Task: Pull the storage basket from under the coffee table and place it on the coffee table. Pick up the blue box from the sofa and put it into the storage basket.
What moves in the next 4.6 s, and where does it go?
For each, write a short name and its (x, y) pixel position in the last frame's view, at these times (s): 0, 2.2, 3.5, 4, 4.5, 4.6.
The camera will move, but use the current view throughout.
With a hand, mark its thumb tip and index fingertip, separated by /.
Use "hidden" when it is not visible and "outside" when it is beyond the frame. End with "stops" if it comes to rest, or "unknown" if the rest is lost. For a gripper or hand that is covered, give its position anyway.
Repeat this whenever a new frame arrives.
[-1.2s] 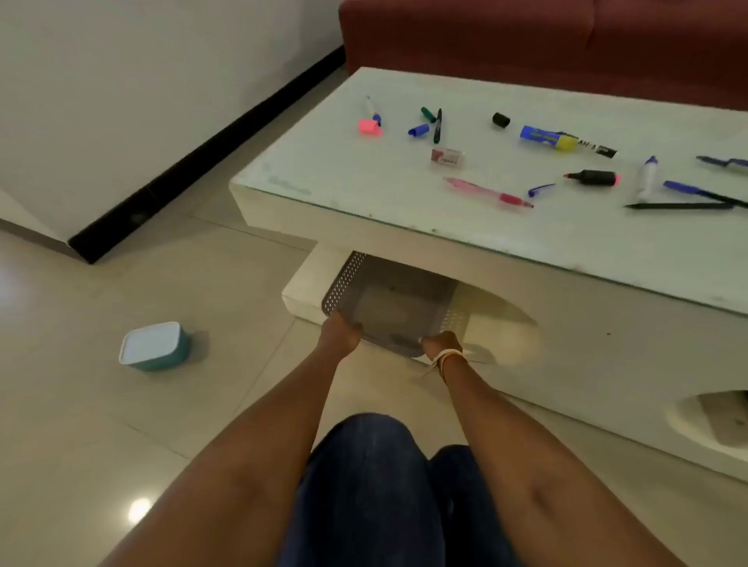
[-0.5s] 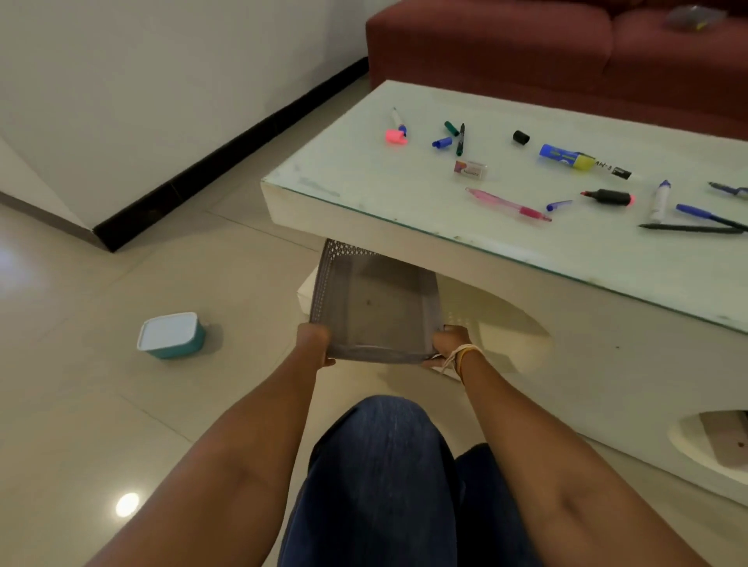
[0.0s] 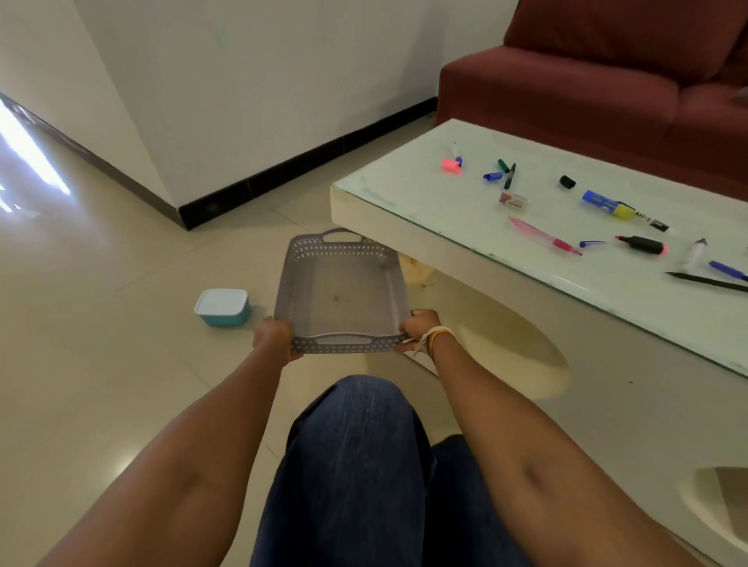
grey plastic storage basket: (341, 295) (409, 171) (408, 196) stops
left hand: (285, 324)/(288, 323) (344, 171)/(349, 173) outside outside outside outside
right hand: (402, 335)/(398, 327) (479, 167)/(488, 184) outside outside outside outside

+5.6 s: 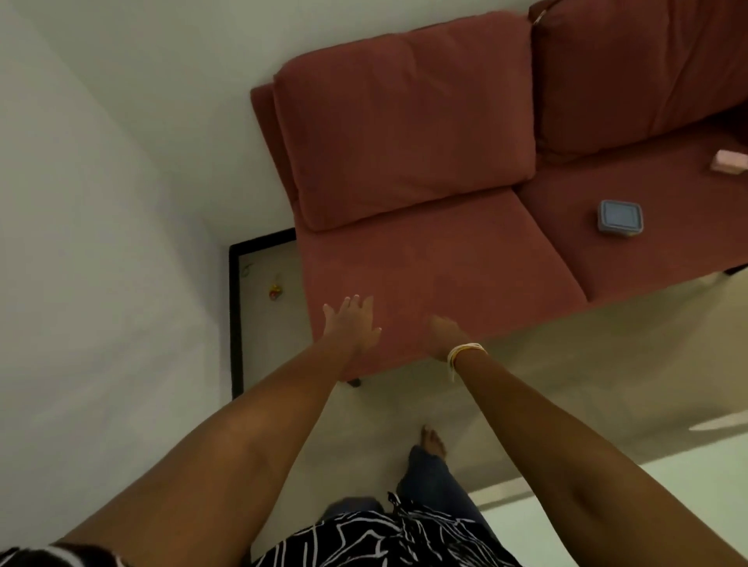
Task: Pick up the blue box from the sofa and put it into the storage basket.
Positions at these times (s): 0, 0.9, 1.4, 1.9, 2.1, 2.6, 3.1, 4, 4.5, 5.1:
blue square box: (619, 217) (619, 217) (619, 217) (619, 216) (616, 220) (593, 191) (561, 201) (544, 478) outside outside
left hand: (379, 325)/(367, 294) (500, 202)/(487, 190) (587, 209)/(566, 205) (598, 218)/(579, 217) (587, 223)/(571, 221) (593, 193)/(570, 190) (546, 196)/(541, 199) (531, 445)/(537, 450) outside outside
right hand: (426, 337)/(428, 328) (544, 237)/(546, 238) (628, 219)/(628, 225) (634, 222)/(643, 223) (634, 224)/(637, 226) (624, 199)/(620, 192) (578, 223)/(588, 214) (530, 516)/(536, 510) outside outside

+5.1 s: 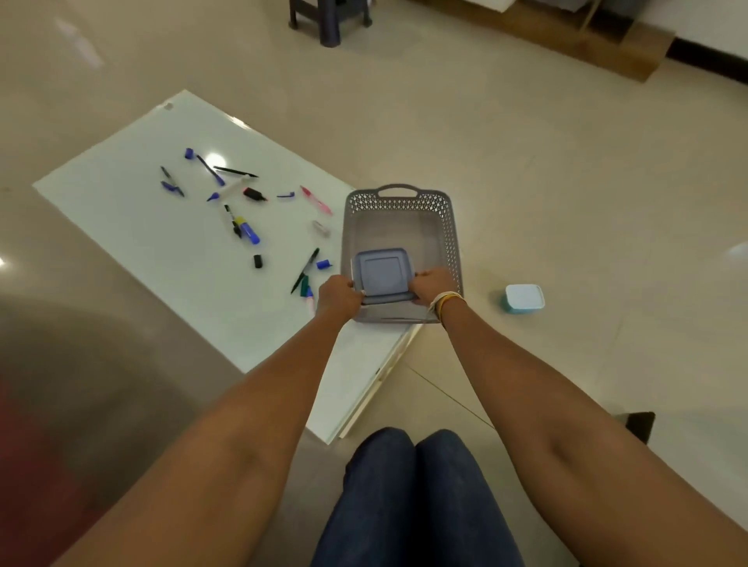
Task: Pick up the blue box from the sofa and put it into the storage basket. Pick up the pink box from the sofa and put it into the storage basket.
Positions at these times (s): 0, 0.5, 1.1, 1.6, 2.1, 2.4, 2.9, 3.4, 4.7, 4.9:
blue square box: (383, 275) (380, 293) stops
left hand: (362, 294)/(354, 298) (353, 306)/(342, 296) (282, 436)/(270, 413) outside/(133, 551) outside outside outside outside outside outside
right hand: (412, 285)/(412, 282) (409, 304)/(412, 304) (374, 450)/(371, 421) (232, 556)/(241, 501) outside outside outside outside outside outside

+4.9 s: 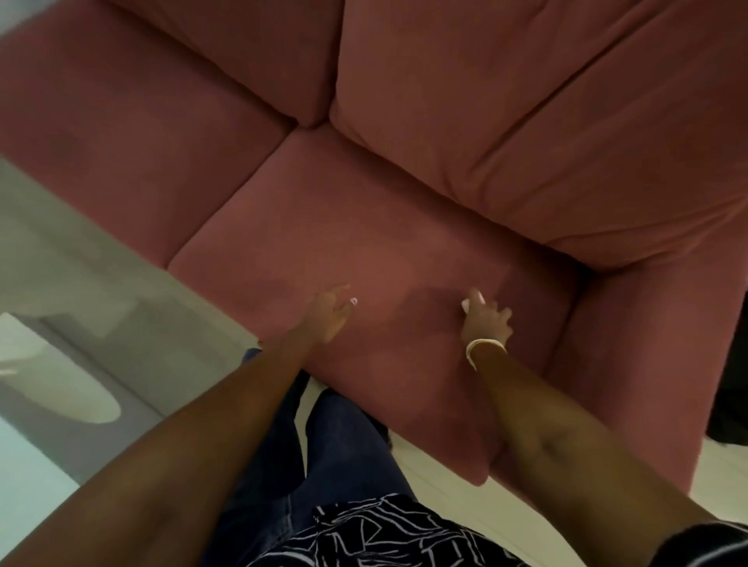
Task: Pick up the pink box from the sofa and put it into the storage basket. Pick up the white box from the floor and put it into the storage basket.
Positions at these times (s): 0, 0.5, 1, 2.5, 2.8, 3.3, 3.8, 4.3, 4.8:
small pink box: (473, 303) (141, 217) outside outside outside outside outside outside outside
left hand: (355, 301)/(349, 287) (100, 178)/(140, 202) outside outside outside outside outside outside outside
right hand: (471, 311)/(474, 296) (150, 222)/(133, 197) outside outside outside outside outside outside outside

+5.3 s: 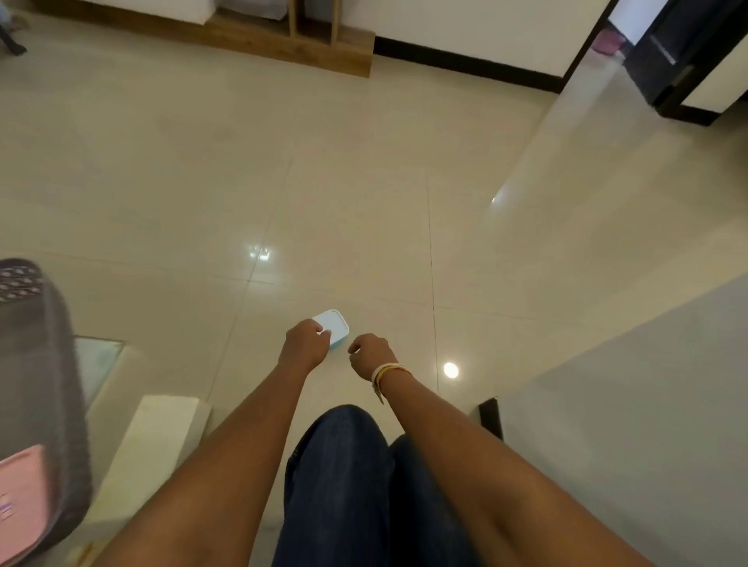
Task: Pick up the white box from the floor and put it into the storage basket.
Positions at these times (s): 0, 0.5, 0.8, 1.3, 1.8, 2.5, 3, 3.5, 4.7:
teal box with white lid: (332, 327) (332, 327) (323, 334) (330, 334) (342, 337) (326, 257) (40, 237) outside outside
left hand: (326, 331)/(318, 332) (305, 352)/(303, 355) (312, 344)/(305, 346) (316, 346)/(308, 345) (331, 346)/(323, 346) (313, 274)/(295, 248) outside outside outside
right hand: (354, 355)/(352, 352) (341, 358)/(341, 354) (338, 349)/(341, 350) (343, 347)/(350, 349) (350, 344)/(353, 352) (351, 247)/(356, 264) outside outside outside

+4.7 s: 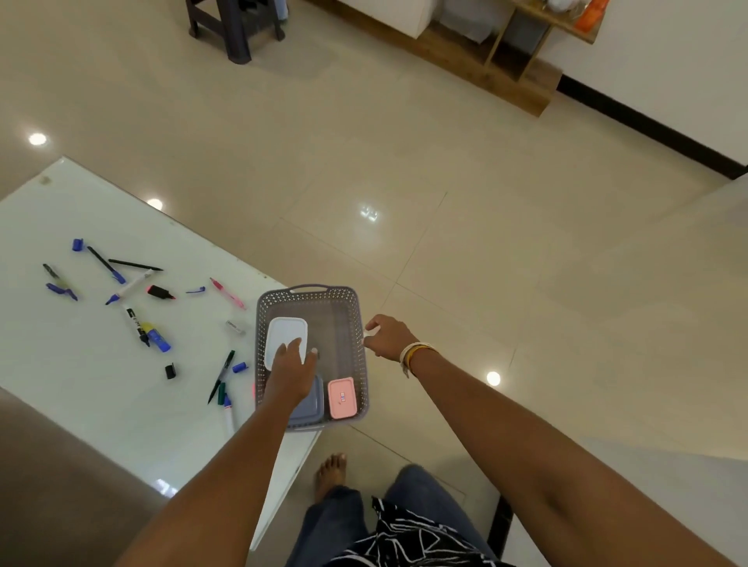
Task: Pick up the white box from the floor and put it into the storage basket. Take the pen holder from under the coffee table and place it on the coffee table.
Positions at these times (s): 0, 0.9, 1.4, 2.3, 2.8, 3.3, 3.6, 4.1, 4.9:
left hand: (312, 350)/(297, 339) (358, 228)/(337, 237) (273, 162)/(252, 180) (243, 178)/(249, 212) (247, 167)/(259, 197) (233, 222)/(234, 244) (227, 263)/(221, 279) (215, 249)/(209, 264) (172, 224)/(155, 223)
right hand: (365, 340)/(367, 332) (425, 213)/(414, 215) (310, 128)/(315, 141) (208, 131)/(216, 144) (218, 139)/(219, 153) (223, 208)/(211, 225) (211, 251)/(197, 263) (208, 235)/(206, 243) (161, 222)/(148, 228)

